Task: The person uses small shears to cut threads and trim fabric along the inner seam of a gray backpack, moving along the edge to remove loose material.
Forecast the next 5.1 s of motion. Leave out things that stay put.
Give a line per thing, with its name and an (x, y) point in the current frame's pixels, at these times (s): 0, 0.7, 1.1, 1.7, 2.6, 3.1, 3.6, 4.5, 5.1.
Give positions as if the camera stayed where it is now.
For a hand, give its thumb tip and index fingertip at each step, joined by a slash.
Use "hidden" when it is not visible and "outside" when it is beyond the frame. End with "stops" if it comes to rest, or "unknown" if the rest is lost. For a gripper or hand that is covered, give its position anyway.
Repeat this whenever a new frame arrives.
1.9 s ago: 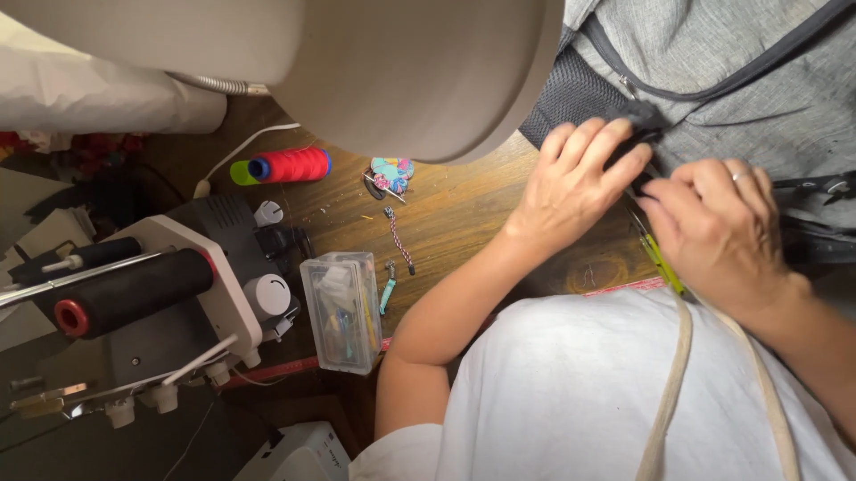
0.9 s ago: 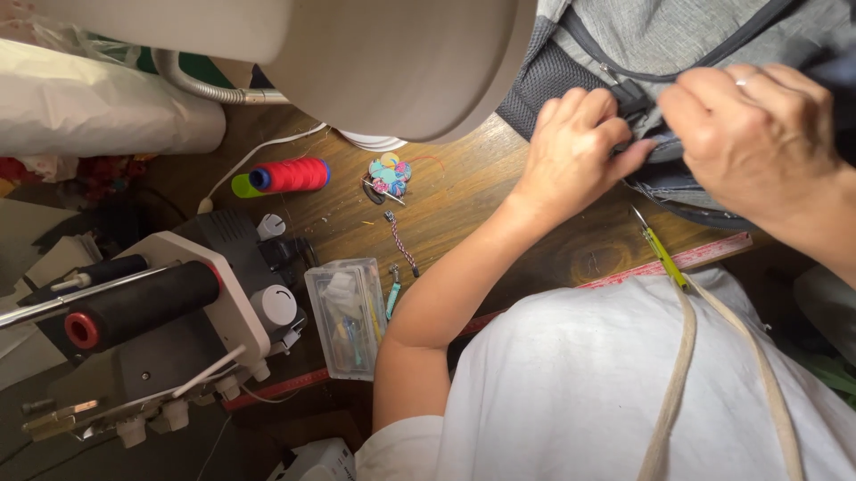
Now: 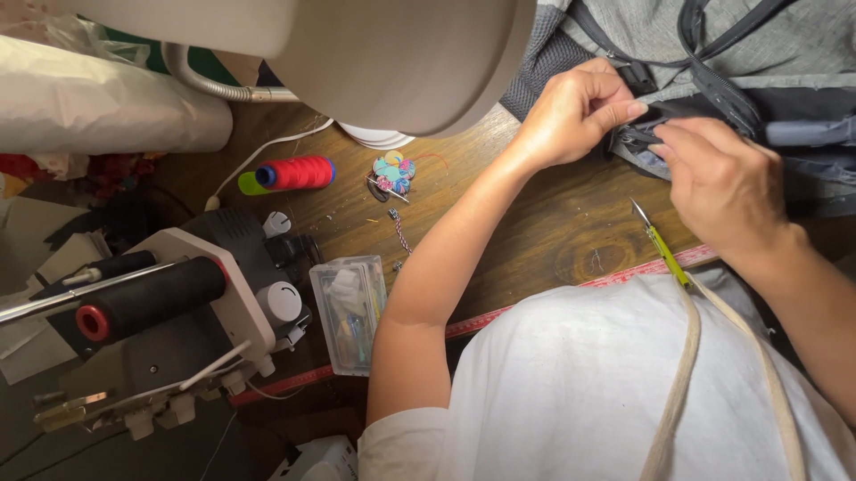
gray backpack: (722, 73) (735, 68) (738, 47) (688, 141) (687, 133) (749, 34) (745, 30) (713, 37) (705, 58)
small green shears with a cord: (661, 244) (701, 171) (679, 118) (689, 110) (705, 99) (668, 118) (661, 118) (676, 127) (654, 222)
left hand: (640, 104)/(609, 121) (656, 95)/(598, 104) (640, 89)/(592, 100) (592, 100)/(557, 114) (554, 141)/(531, 152) (545, 142)/(526, 152) (541, 133)/(527, 144) (629, 67)/(611, 85) (628, 130)/(612, 117)
right hand: (658, 144)/(658, 129) (669, 188)/(686, 168) (659, 124)/(722, 132) (678, 101)/(704, 108) (672, 110)/(735, 120) (661, 121)/(725, 126) (658, 117)/(725, 118) (677, 143)/(730, 139) (623, 202)/(677, 173)

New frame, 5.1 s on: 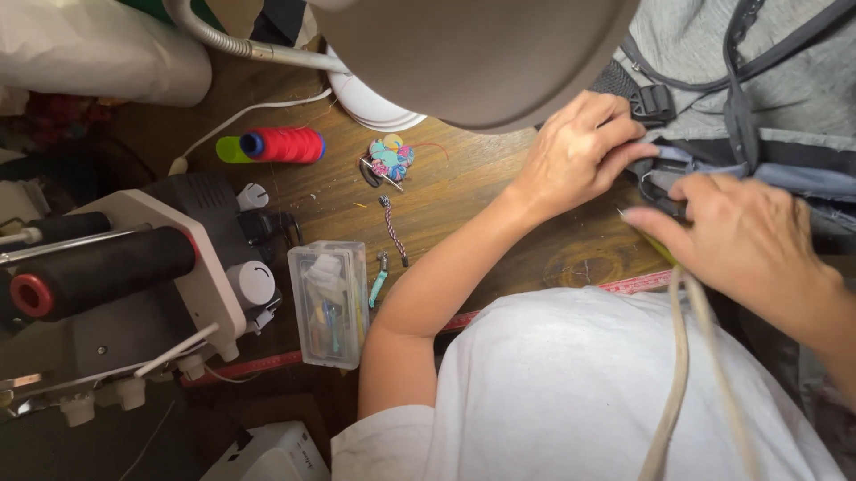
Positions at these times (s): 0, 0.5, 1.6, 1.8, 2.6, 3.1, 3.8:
gray backpack: (742, 87) (751, 81) (768, 86) (769, 86) (724, 93) (726, 122) (716, 110)
small green shears with a cord: (653, 240) (659, 267) (659, 267) (659, 267) (659, 267) (682, 279) (663, 203)
left hand: (654, 148)/(637, 132) (673, 124)/(655, 128) (645, 129)/(673, 132) (659, 162)/(674, 148) (644, 204)/(642, 197) (641, 200)/(640, 198) (627, 200)/(637, 199)
right hand: (630, 218)/(682, 196) (683, 161)/(707, 183) (718, 160)/(702, 153) (681, 212)/(677, 200) (678, 157)/(685, 162) (687, 301)/(680, 291) (678, 209)/(686, 220)

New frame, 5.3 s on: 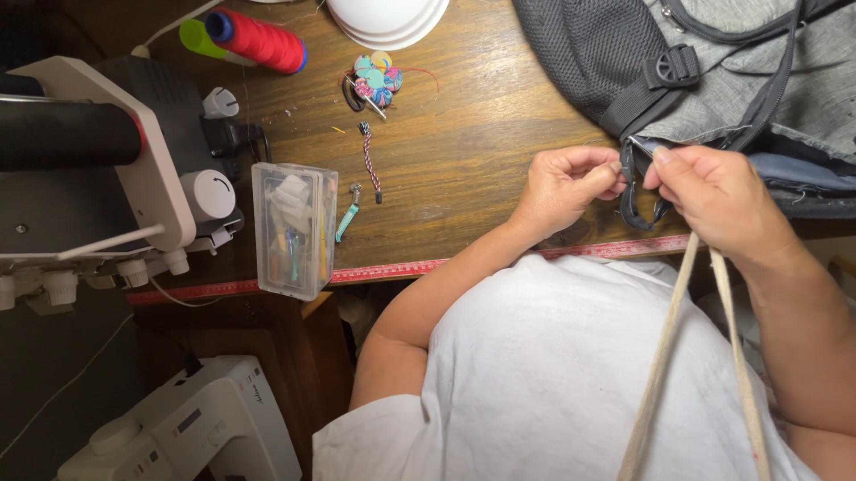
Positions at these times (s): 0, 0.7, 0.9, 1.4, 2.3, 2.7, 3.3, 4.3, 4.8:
gray backpack: (716, 77) (714, 78) (718, 77) (720, 71) (710, 74) (704, 73) stops
small green shears with a cord: (647, 154) (642, 158) (647, 157) (710, 166) (668, 173) (656, 178) (655, 179) (675, 190) (669, 184)
left hand: (616, 168)/(625, 165) (613, 175)/(623, 170) (613, 174)/(620, 173) (625, 150)/(623, 154) (598, 143)/(596, 138) (598, 143)/(611, 146) (597, 144)/(607, 140) (601, 144)/(609, 144) (605, 149)/(612, 146)
right hand: (660, 155)/(648, 189) (655, 160)/(646, 186) (659, 159)/(647, 190) (665, 164)/(676, 145) (646, 166)/(660, 143) (637, 183)/(660, 163) (637, 176)/(656, 166) (649, 172)/(664, 172) (641, 164)/(654, 172)

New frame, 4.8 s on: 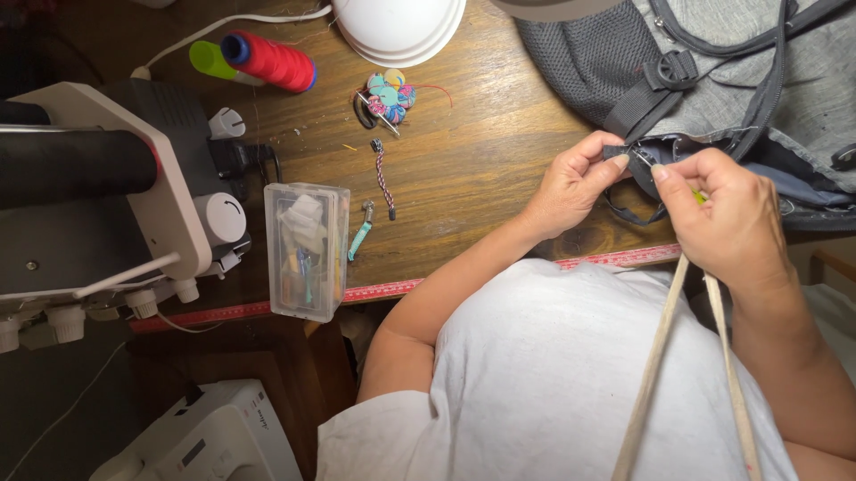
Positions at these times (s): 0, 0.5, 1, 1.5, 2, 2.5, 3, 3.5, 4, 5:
gray backpack: (722, 80) (726, 81) (724, 84) (726, 83) (730, 83) (743, 69) (741, 59) (738, 77) (731, 94) (728, 91)
small green shears with a cord: (689, 191) (692, 193) (686, 193) (662, 174) (699, 180) (684, 152) (683, 114) (673, 147) (647, 183) (630, 173)
left hand: (624, 159)/(630, 156) (627, 162)/(635, 163) (627, 162)/(633, 163) (631, 162)/(638, 165) (633, 162)/(628, 168) (639, 159)/(637, 172) (632, 164)/(641, 153) (633, 153)/(637, 156) (621, 160)/(628, 158) (615, 164)/(621, 170)
right hand: (661, 173)/(673, 179) (665, 178)/(678, 181) (662, 176)/(673, 182) (663, 173)/(670, 194) (660, 176)/(678, 152) (681, 144)/(681, 146) (652, 103)/(685, 127) (656, 135)/(666, 140) (665, 190)/(651, 193) (642, 181)/(641, 194)

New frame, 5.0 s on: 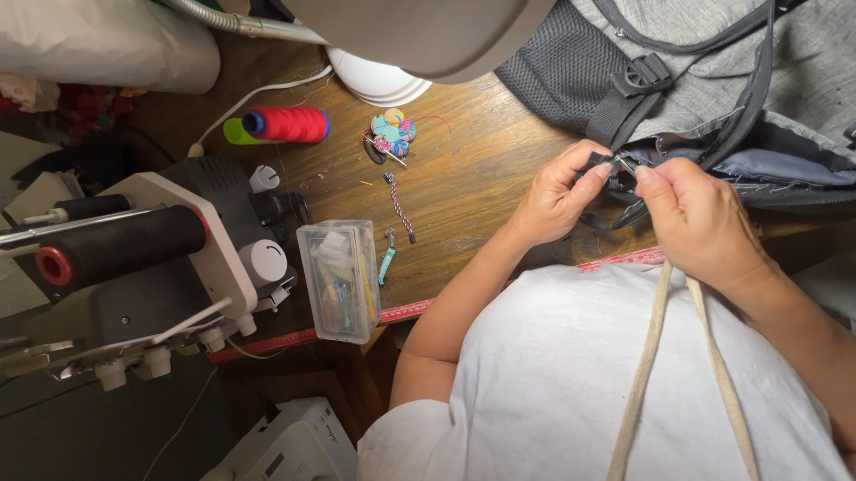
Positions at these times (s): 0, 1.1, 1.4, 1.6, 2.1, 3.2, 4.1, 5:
gray backpack: (709, 77) (708, 78) (707, 79) (708, 79) (691, 82) (692, 81) (687, 83) (680, 88)
small green shears with a cord: (633, 170) (632, 169) (641, 182) (634, 177) (633, 171) (616, 173) (617, 180) (679, 209)
left hand: (604, 168)/(614, 171) (604, 170)/(618, 175) (602, 168)/(605, 181) (603, 167)/(604, 181) (589, 174)/(589, 188) (594, 179)/(601, 185) (588, 181)/(592, 191) (589, 179)/(596, 193)
right hand: (644, 177)/(650, 188) (646, 168)/(642, 201) (658, 178)/(640, 202) (655, 174)/(636, 204) (645, 167)/(633, 197) (629, 176)/(621, 202) (630, 178)/(619, 209) (640, 197)/(648, 197)

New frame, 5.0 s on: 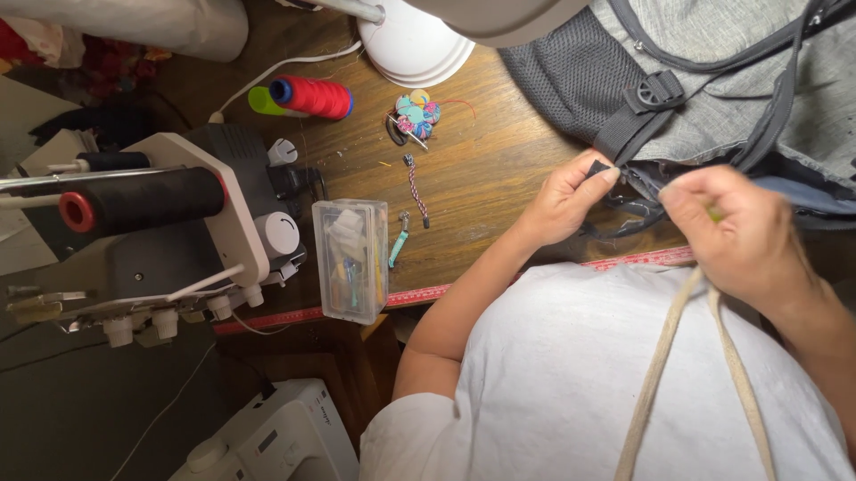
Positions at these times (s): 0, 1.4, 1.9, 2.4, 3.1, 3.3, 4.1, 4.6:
gray backpack: (716, 87) (726, 102) (803, 50) (787, 31) (788, 40) (785, 15) outside (692, 2)
small green shears with a cord: (702, 210) (758, 244) hidden hidden outside outside outside (837, 221)
left hand: (613, 174)/(618, 189) (571, 261)/(570, 242) (679, 189)/(699, 161) (681, 190)/(708, 153) (824, 167)/(848, 152) outside (850, 172)/(848, 160) (829, 172)/(809, 148)
right hand: (664, 195)/(671, 196) (713, 245)/(699, 205) unknown

